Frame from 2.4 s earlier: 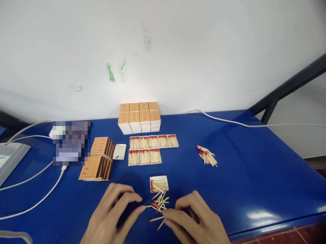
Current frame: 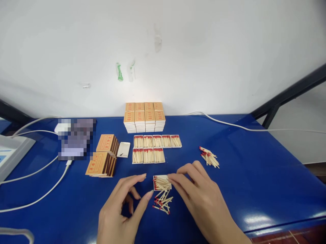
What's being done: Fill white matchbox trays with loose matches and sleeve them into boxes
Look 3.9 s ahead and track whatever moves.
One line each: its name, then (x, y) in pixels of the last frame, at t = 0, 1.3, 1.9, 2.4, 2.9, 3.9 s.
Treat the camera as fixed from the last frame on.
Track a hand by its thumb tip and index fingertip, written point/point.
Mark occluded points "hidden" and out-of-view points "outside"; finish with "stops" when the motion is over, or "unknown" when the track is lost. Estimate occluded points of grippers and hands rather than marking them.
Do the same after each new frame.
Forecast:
small bunch of red-tipped matches: (163, 201) (165, 203) (171, 196) (164, 183) (163, 183) hidden
left hand: (151, 192)/(145, 177) (158, 193)/(164, 176) (157, 192)/(164, 174) (155, 193)/(159, 170) (153, 194)/(158, 180) (158, 193)/(168, 187)
right hand: (177, 178)/(169, 179) (168, 199)/(168, 200) (173, 192)/(174, 192) (165, 184)/(163, 181) (173, 185)/(167, 183) (168, 175)/(170, 181)

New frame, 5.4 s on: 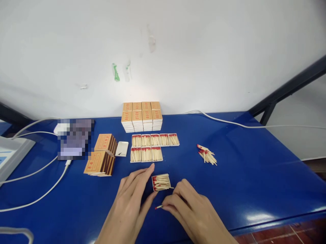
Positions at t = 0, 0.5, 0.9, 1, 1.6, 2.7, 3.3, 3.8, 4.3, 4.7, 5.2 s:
right hand: (170, 201)/(165, 206) (199, 159)/(203, 157) (207, 156)/(209, 161) (207, 156)/(209, 161) (214, 156)/(217, 161) (216, 146)/(223, 153) (211, 134)/(216, 139) (210, 136)/(213, 142) (197, 141)/(199, 144) (199, 144)/(201, 146) (198, 143)/(202, 147)

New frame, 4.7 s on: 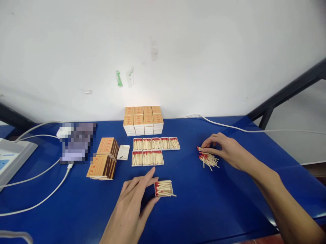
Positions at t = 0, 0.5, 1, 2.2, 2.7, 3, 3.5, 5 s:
few red-tipped matches: (204, 150) (203, 149) (201, 146) (166, 185) hidden hidden hidden hidden
left hand: (153, 194)/(155, 168) (150, 193)/(153, 167) (150, 194)/(154, 167) (153, 193)/(155, 167) (154, 195)/(156, 170) (155, 196)/(161, 178) (156, 198)/(163, 181) (161, 201)/(165, 181)
right hand: (200, 148)/(202, 150) (199, 147)/(203, 151) (196, 146)/(201, 149) (177, 181)/(179, 186) (167, 185)/(167, 186) (172, 195)/(171, 187) (167, 198)/(165, 185) (168, 188)/(163, 177)

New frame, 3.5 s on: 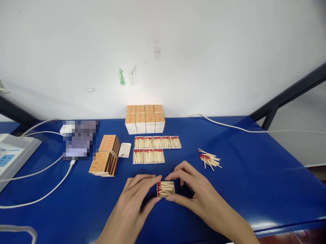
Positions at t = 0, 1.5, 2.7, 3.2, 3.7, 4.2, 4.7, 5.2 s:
white matchbox tray: (166, 188) (165, 190) (163, 197) (168, 193) (166, 188) (168, 187) stops
left hand: (156, 195)/(163, 178) (161, 199)/(165, 179) (160, 208)/(163, 187) unknown
right hand: (168, 195)/(166, 183) (169, 186)/(164, 175) (163, 182)/(166, 188) (163, 193)/(171, 177) (171, 194)/(163, 177) (170, 192)/(161, 179) (171, 192)/(165, 177) (174, 196)/(169, 176)

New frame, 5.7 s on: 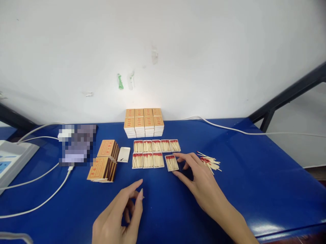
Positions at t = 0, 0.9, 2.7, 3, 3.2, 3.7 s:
white matchbox tray with black mark: (124, 155) (120, 164) (160, 203) (161, 200) stops
left hand: (142, 195)/(143, 183) (124, 183)/(124, 170) (153, 224)/(156, 209) (144, 211)/(158, 204) (151, 218)/(159, 204) outside/(158, 206)
right hand: (176, 169)/(172, 156) (180, 172)/(181, 154) (170, 197)/(174, 208) (171, 191)/(171, 199) (169, 193)/(172, 203) (199, 151)/(200, 153)

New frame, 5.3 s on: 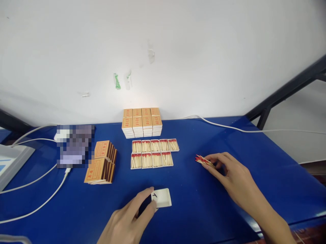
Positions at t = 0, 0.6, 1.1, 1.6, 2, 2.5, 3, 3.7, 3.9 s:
red-tipped match: hidden hidden (197, 169) (187, 177) stops
right hand: (204, 162)/(203, 160) (204, 172)/(205, 167) (195, 168)/(197, 167) (198, 166)/(198, 166) (195, 173)/(196, 173) (192, 171)/(193, 175) (203, 172)/(205, 174) (191, 177)/(191, 180) (195, 175)/(195, 179)

